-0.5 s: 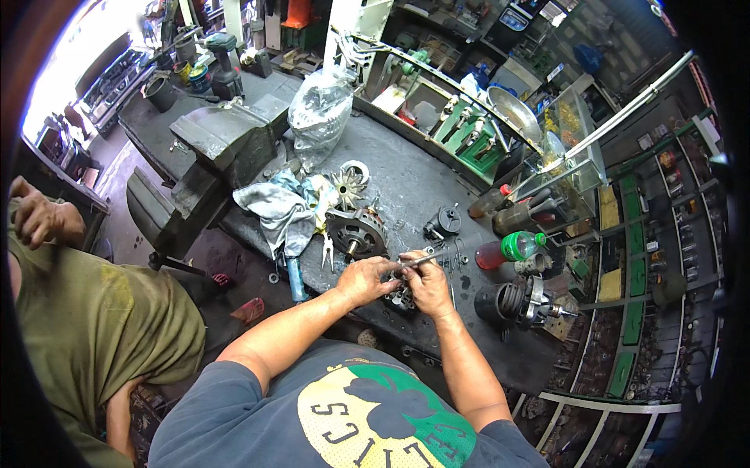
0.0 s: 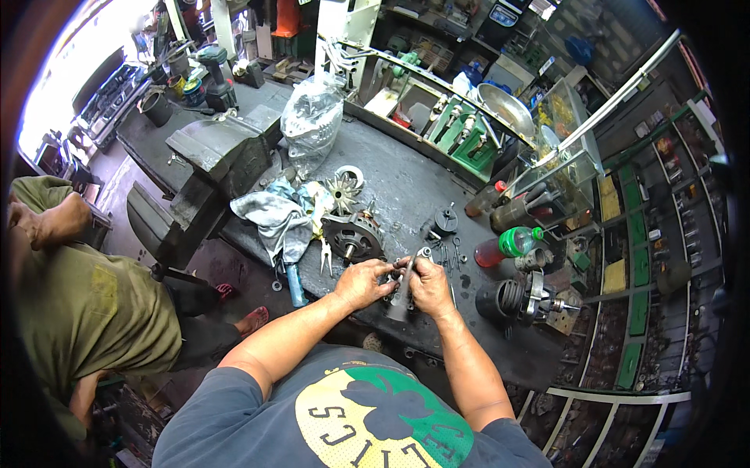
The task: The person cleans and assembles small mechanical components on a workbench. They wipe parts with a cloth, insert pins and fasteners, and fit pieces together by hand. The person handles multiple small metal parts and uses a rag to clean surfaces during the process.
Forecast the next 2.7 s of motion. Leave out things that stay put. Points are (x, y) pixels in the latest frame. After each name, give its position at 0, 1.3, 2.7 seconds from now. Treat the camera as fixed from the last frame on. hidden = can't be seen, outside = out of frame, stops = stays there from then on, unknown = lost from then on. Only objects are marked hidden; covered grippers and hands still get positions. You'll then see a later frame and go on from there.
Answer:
metal T-handle socket wrench: (407, 282) (399, 268) (397, 270)

